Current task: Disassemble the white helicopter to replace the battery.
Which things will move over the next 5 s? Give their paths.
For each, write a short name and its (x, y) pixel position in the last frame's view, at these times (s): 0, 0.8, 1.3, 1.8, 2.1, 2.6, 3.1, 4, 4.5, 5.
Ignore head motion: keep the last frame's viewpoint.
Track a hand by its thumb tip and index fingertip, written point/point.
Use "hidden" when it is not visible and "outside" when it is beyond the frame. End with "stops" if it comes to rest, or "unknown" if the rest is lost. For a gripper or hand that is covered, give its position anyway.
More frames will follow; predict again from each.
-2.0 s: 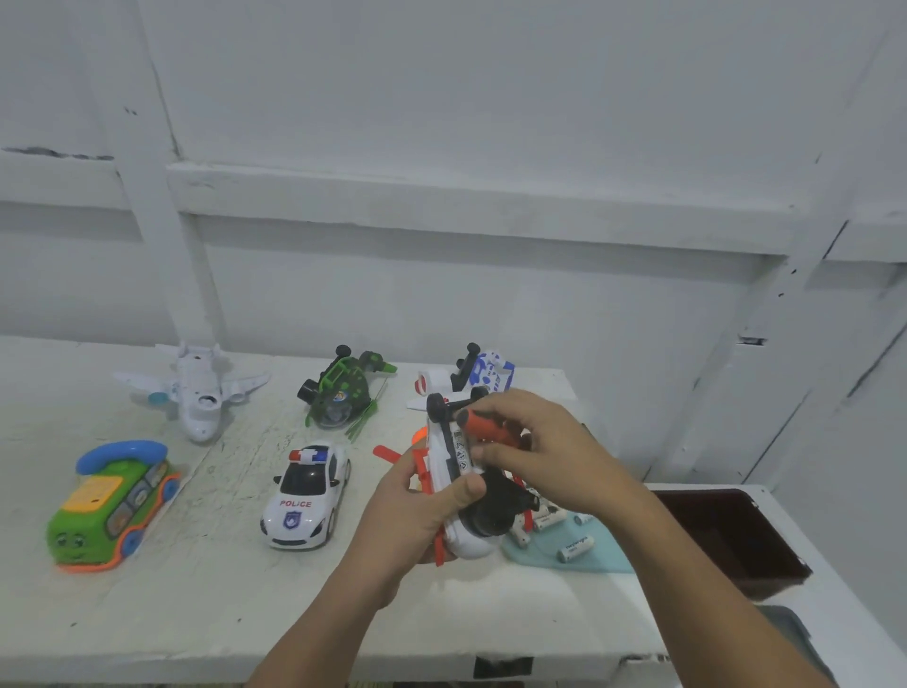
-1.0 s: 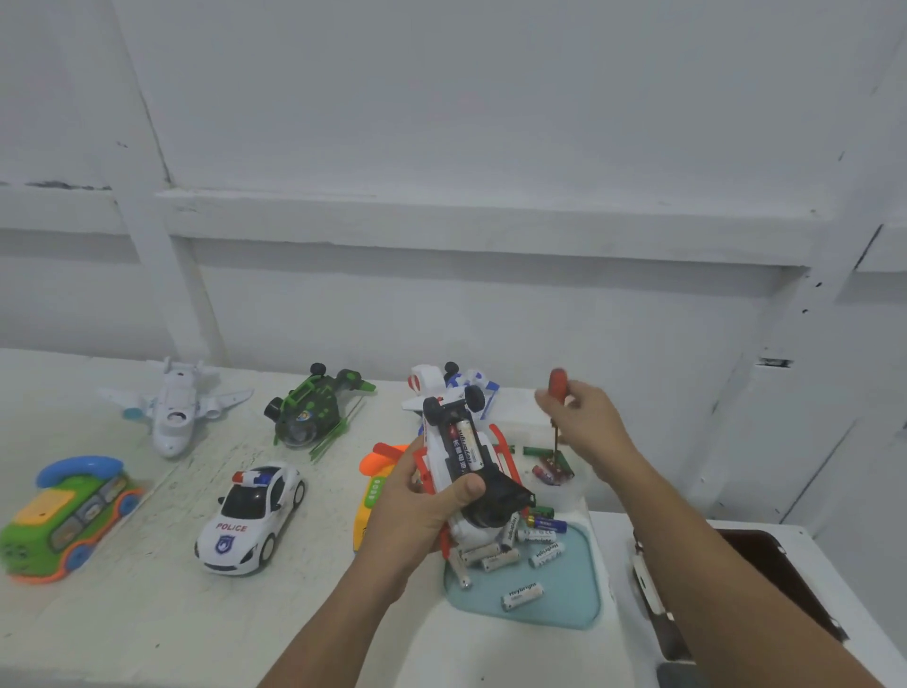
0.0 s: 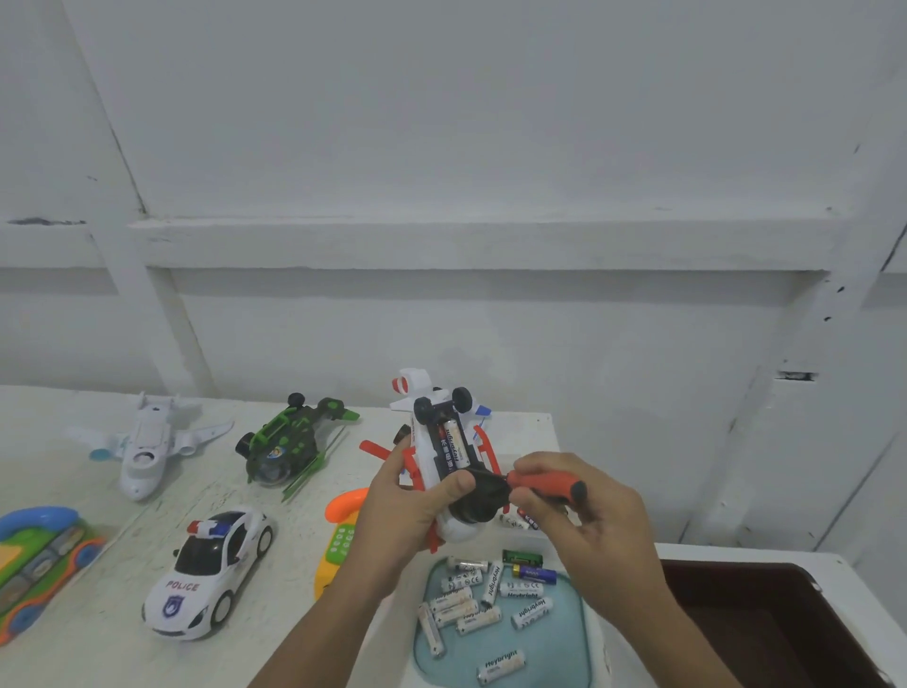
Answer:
white and red toy helicopter: (449, 457) (456, 450) (459, 447) (460, 451) (460, 454) (456, 455) (453, 448) (456, 443) (397, 502) (359, 633)
red-handled screwdriver: (536, 484) (587, 449) (558, 413) (523, 380) (517, 356) (510, 348) (521, 362) (564, 376) (517, 624) outside
black battery: (444, 447) (450, 434) (454, 435) (456, 440) (458, 443) (465, 449) hidden hidden hidden hidden
white and gold battery: (456, 441) (522, 507) (522, 507) hidden hidden hidden hidden hidden hidden hidden
left hand: (477, 480)/(443, 440) (501, 458)/(430, 411) (490, 467)/(452, 427) (495, 472)/(449, 429) (494, 478)/(449, 427) (494, 483)/(448, 431) (490, 460)/(439, 418) (504, 451)/(427, 409) (410, 534)/(397, 494) (362, 683)/(373, 597)
right hand: (513, 489)/(514, 462) (582, 457)/(578, 442) (557, 410)/(547, 410) (500, 380)/(501, 387) (492, 352)/(495, 367) (490, 337)/(492, 352) (505, 351)/(503, 364) (555, 359)/(546, 385) (504, 617)/(515, 606) outside/(473, 674)

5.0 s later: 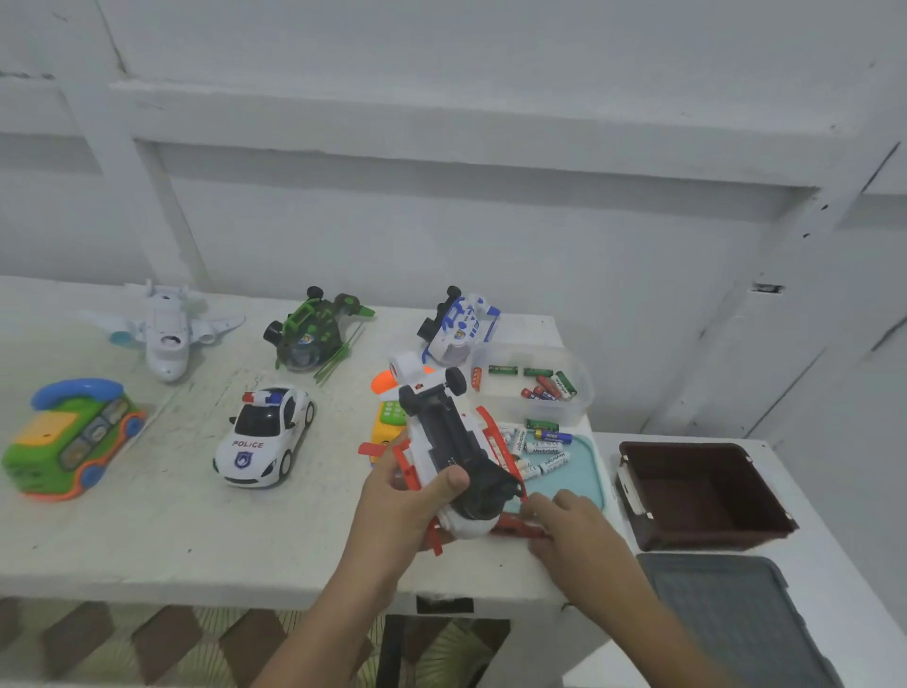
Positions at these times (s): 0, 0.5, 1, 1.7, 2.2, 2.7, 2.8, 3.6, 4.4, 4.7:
white and red toy helicopter: (451, 454) (445, 510) (442, 522) (442, 523) (450, 519) (454, 515) (452, 507) (454, 496) (454, 503) (457, 504)
white battery: (554, 462) (520, 478) (491, 488) (432, 507) (436, 509) (441, 506) (437, 493) (440, 481) (440, 488) (445, 491)
blue battery: (553, 437) (553, 437) (553, 437) (553, 437) (553, 437) (553, 437) hidden hidden (523, 412) (463, 465)
left hand: (473, 477)/(448, 436) (464, 540)/(446, 486) (470, 552)/(446, 497) (461, 554)/(444, 487) (489, 554)/(447, 481) (485, 549)/(449, 473) (482, 541)/(449, 477) (478, 522)/(451, 477) (468, 534)/(453, 478) (473, 533)/(452, 475)
right hand: (524, 525)/(515, 501) (527, 472)/(513, 461) (524, 443)/(525, 438) (441, 485)/(436, 476) (445, 479)/(456, 447) (441, 480)/(450, 449) (471, 444)/(472, 441) (559, 440)/(535, 429) (521, 411)/(528, 389) (458, 466)/(472, 445)

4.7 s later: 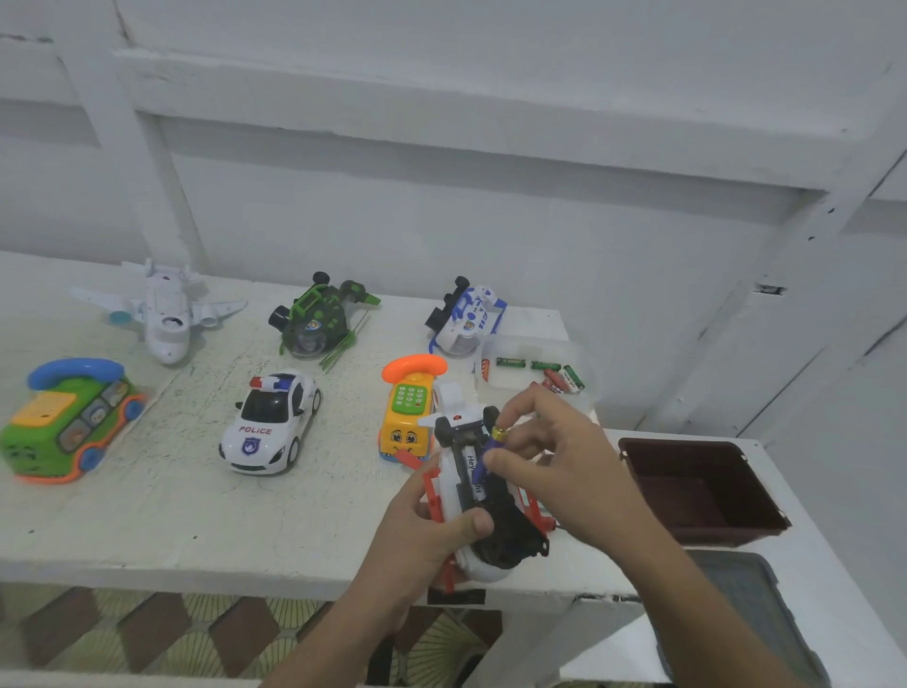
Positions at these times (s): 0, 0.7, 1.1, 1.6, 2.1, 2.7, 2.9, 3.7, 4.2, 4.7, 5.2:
white and red toy helicopter: (479, 494) (471, 494) (472, 486) (478, 490) (480, 489) (481, 492) (478, 490) (492, 493) (491, 500) (492, 513) (484, 511)
blue battery: (489, 454) (475, 485) (464, 466) (471, 472) (473, 471) (482, 473) (478, 473) (477, 460) hidden hidden hidden
white battery: (557, 455) (557, 455) (557, 455) (556, 454) (532, 452) (495, 461) (491, 458) (486, 451) hidden hidden hidden
left hand: (500, 522)/(471, 464) (499, 526)/(475, 455) (490, 509)/(466, 458) (494, 511)/(471, 465) (504, 509)/(475, 467) (525, 519)/(472, 450) (513, 517)/(472, 450) (491, 484)/(485, 467) (510, 487)/(472, 453) (506, 505)/(485, 464) (487, 502)/(475, 470)
right hand: (483, 454)/(500, 433) (472, 450)/(480, 443) (548, 421)/(553, 419) (569, 459)/(568, 454) (535, 460)/(530, 456) (490, 483)/(512, 476) (483, 480)/(516, 468) (507, 457)/(508, 433) (487, 448)/(481, 438) (486, 465)/(496, 434) (571, 512)/(573, 507)

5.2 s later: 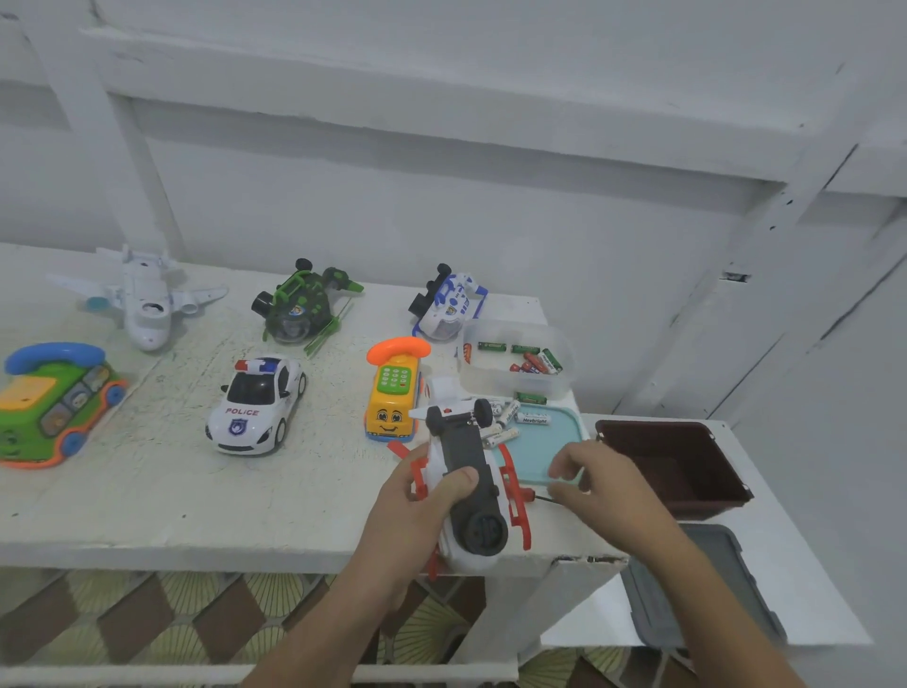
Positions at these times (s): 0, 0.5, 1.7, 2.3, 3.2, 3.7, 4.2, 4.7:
red-handled screwdriver: (530, 495) (523, 482) (519, 369) (497, 360) (500, 357) (494, 385) (527, 372) (565, 467)
right hand: (549, 481)/(551, 476) (518, 472)/(519, 465) (518, 382)/(563, 326) (495, 379)/(512, 328) (528, 335)/(538, 335) (485, 363)/(519, 361) (520, 328)/(558, 366) (579, 464)/(576, 466)

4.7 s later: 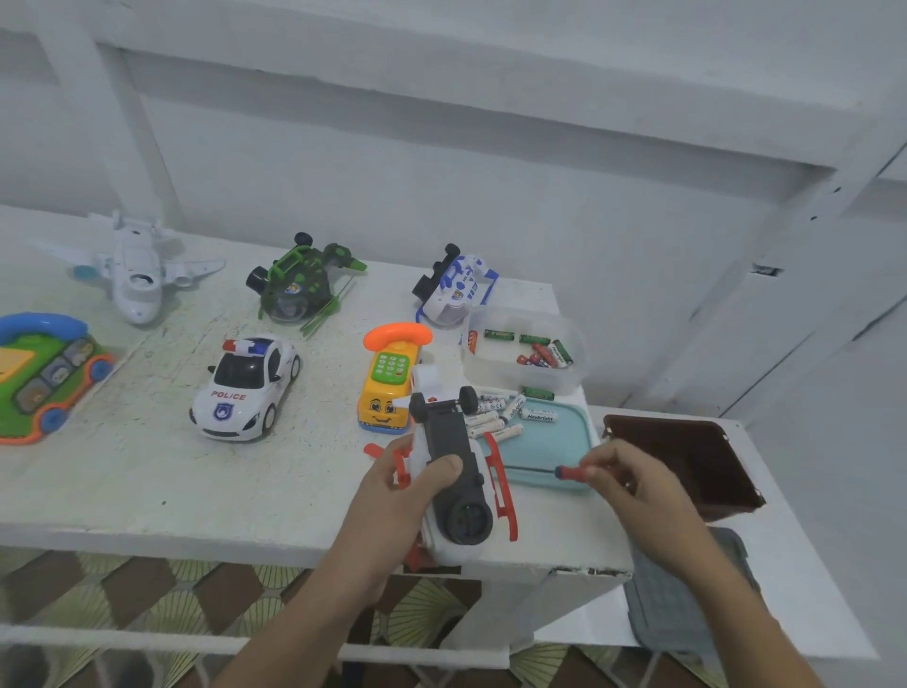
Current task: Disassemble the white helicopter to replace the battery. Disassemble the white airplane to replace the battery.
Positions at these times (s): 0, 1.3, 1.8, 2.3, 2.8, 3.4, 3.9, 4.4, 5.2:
white and red toy helicopter: (453, 468) (456, 494) (370, 496) (45, 430) outside outside outside stops
red-handled screwdriver: (570, 472) (557, 500) stops
left hand: (455, 460)/(444, 435) (473, 495)/(455, 465) (266, 486)/(334, 454) outside outside outside outside outside (83, 252)/(88, 224)
right hand: (585, 471)/(581, 474) (561, 478)/(563, 471) (335, 578)/(377, 483) (5, 464)/(91, 420) outside outside outside outside (118, 263)/(160, 252)

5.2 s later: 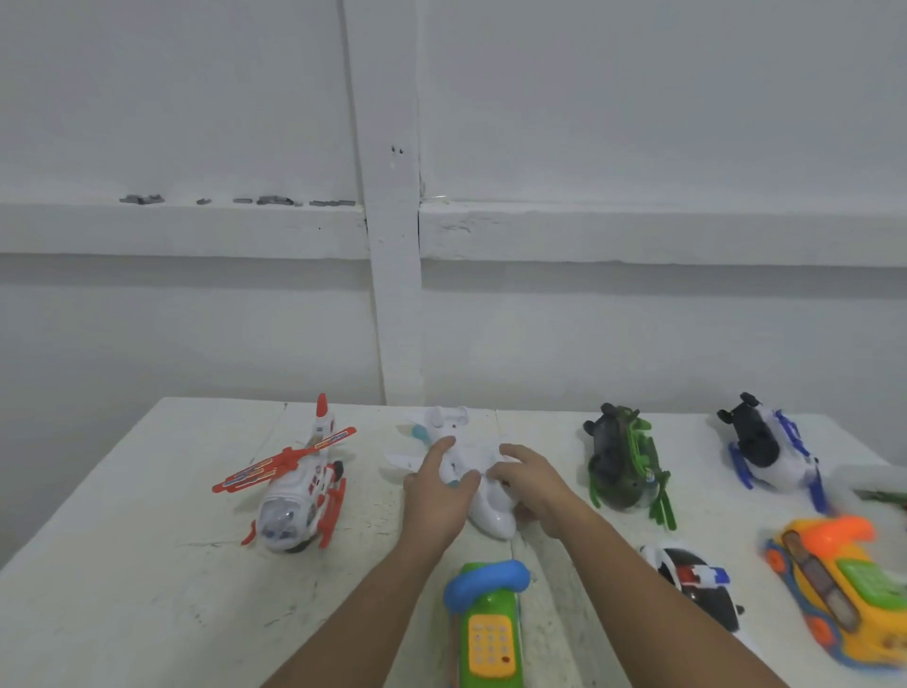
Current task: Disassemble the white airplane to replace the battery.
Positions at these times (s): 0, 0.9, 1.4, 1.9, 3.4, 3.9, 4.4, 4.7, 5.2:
white toy airplane: (469, 471) (533, 423) (769, 587) outside outside outside outside outside outside
left hand: (475, 468)/(455, 432) (543, 480)/(523, 420) outside/(788, 608) outside outside outside outside outside outside
right hand: (489, 470)/(497, 445) (573, 472)/(603, 411) outside outside outside outside outside outside outside

